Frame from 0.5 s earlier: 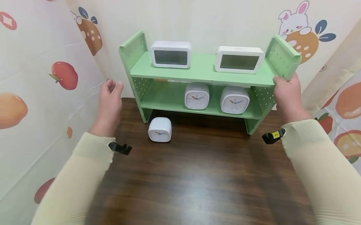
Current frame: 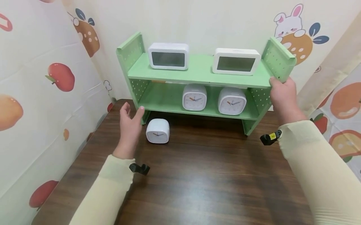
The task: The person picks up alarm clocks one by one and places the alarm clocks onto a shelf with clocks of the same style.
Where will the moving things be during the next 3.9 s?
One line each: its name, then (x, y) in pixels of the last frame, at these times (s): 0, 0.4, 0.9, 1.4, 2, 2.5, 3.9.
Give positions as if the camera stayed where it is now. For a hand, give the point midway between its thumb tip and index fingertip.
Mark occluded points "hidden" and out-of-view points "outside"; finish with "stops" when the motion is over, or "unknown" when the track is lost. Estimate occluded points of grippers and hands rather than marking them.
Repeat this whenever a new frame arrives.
white rounded square analog alarm clock: (158, 131) (158, 131) (158, 130) (158, 129) (158, 128) (152, 115) (160, 94)
left hand: (132, 104) (145, 118) (154, 125) (157, 128) (157, 128) (152, 114) (159, 92)

